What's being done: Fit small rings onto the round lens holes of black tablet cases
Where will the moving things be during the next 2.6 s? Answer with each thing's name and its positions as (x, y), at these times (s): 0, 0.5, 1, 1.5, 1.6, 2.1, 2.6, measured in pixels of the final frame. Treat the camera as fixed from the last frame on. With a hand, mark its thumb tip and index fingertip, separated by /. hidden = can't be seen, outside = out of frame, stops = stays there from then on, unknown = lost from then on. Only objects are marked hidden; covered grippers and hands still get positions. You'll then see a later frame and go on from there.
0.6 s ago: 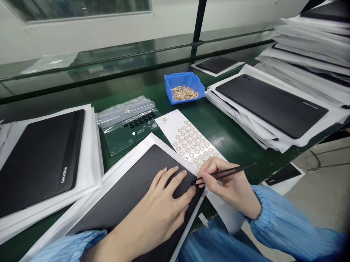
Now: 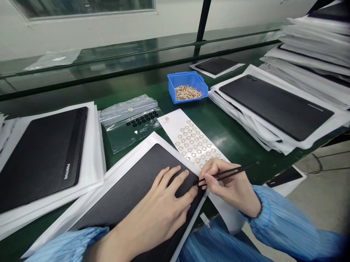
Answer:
black tweezers: (227, 173) (226, 173) (224, 169) (225, 168) (225, 168) (227, 125) (154, 117)
left hand: (182, 203)/(198, 190) (182, 202)/(198, 188) (183, 202)/(199, 190) (182, 203)/(198, 189) (182, 203)/(198, 189) (183, 204)/(197, 197) (187, 209)/(198, 196)
right hand: (203, 176)/(210, 182) (204, 175)/(208, 183) (202, 177)/(208, 182) (203, 177)/(204, 178) (202, 177)/(204, 179) (195, 140)/(201, 143) (146, 125)/(151, 126)

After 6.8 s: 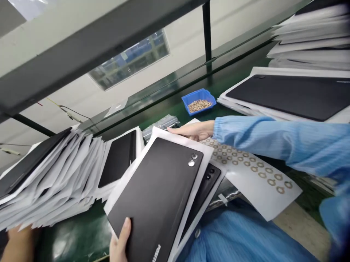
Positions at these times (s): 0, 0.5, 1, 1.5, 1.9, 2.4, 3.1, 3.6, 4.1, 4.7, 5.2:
black tweezers: hidden (183, 145) (184, 122) (170, 126) (156, 131) (155, 133) (189, 181) (210, 153) (208, 162) (207, 164) (229, 155)
black tablet case on white sheet: (156, 200) (162, 202) (163, 187) stops
small black lens ring: hidden hidden hidden hidden hidden hidden (170, 160) (204, 169) (206, 172) (206, 171) (203, 169)

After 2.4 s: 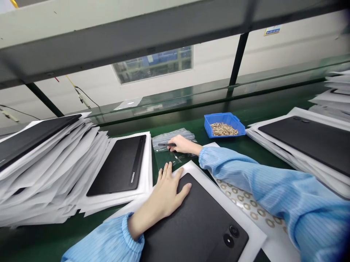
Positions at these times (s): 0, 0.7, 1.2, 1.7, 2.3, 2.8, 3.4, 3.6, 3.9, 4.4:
black tweezers: (167, 145) (230, 257) (244, 202) (236, 210) (235, 213) (285, 222) (285, 228) (285, 229) (285, 230) (277, 221)
small black lens ring: hidden (197, 202) (234, 224) (234, 227) (234, 226) stops
right hand: (167, 150)/(168, 149) (214, 211)/(200, 219) (233, 220)/(237, 223) (236, 225)/(236, 231) (236, 226)/(237, 231) (247, 213)/(248, 225) (242, 220)/(248, 228) (243, 221)/(248, 229) (242, 222)/(249, 232) (242, 220)/(248, 228)

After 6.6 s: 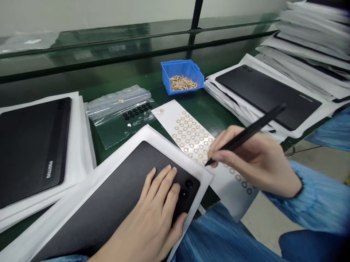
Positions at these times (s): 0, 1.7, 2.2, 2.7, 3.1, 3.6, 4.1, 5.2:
black tweezers: (246, 135) (161, 130) (169, 111) (170, 112) (165, 116) (161, 117) stops
black tablet case on white sheet: hidden hidden (140, 212) (140, 212) (141, 206) (161, 177) (158, 182) (151, 206)
black tablet case on white sheet: (123, 209) (146, 198) outside (11, 155) outside stops
left hand: (181, 210)/(183, 188) (122, 149)/(122, 152) outside outside (124, 151)/(122, 150) unknown
right hand: (209, 153)/(212, 155) (148, 157)/(160, 144) (157, 112)/(166, 129) (158, 115)/(168, 125) (155, 121)/(165, 128) (152, 128)/(162, 134) (153, 131)/(161, 136) (154, 128)/(157, 131)

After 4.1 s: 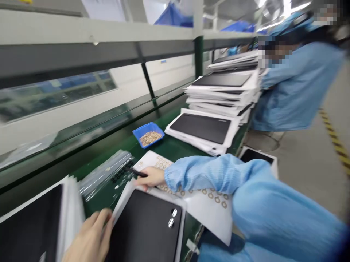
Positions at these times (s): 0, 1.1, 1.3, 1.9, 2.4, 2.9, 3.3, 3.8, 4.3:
black tweezers: (139, 173) (139, 173) (139, 170) (141, 165) (139, 175) (140, 175) (152, 148) (162, 158) (159, 156)
black tablet case on white sheet: (145, 231) (144, 259) (146, 258) (141, 257) (28, 256) (8, 256) (21, 249) stops
left hand: (113, 218)/(114, 215) (119, 215)/(116, 204) (119, 219)/(114, 211) (101, 237)/(97, 239) outside outside outside (158, 193)/(158, 180) (156, 191)/(159, 180)
right hand: (135, 184)/(143, 186) (134, 182)/(139, 183) (132, 178)/(138, 181) (132, 173)/(138, 174) (130, 180)/(132, 182) (131, 186)/(137, 187) (139, 147)/(148, 165) (152, 164)/(158, 164) (151, 164)/(157, 162)

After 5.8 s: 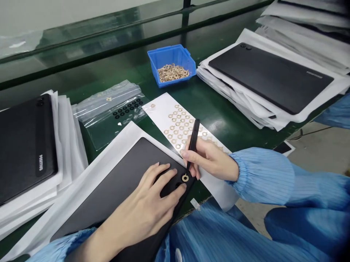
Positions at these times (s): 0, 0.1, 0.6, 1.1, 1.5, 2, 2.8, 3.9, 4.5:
black tweezers: (192, 146) (193, 145) (193, 145) (195, 146) (198, 149) (203, 144) (204, 150) outside (119, 86)
small tan adhesive ring: (185, 178) (185, 178) (185, 177) (185, 177) (185, 176) (185, 176) (184, 176) (174, 47) hidden
left hand: (170, 198)/(186, 188) (171, 198)/(186, 188) (171, 197)/(186, 187) (172, 197)/(186, 185) (173, 195)/(187, 179) (180, 196)/(190, 176) (176, 196)/(185, 177) (173, 196)/(183, 182) (136, 150)/(134, 132)
right hand: (180, 153)/(186, 154) (181, 154)/(187, 155) (180, 155)/(187, 157) (182, 155)/(187, 159) (184, 159)/(186, 163) (186, 158)/(188, 159) (188, 163)/(189, 163) (190, 6)/(189, 13) (126, 93)/(129, 95)

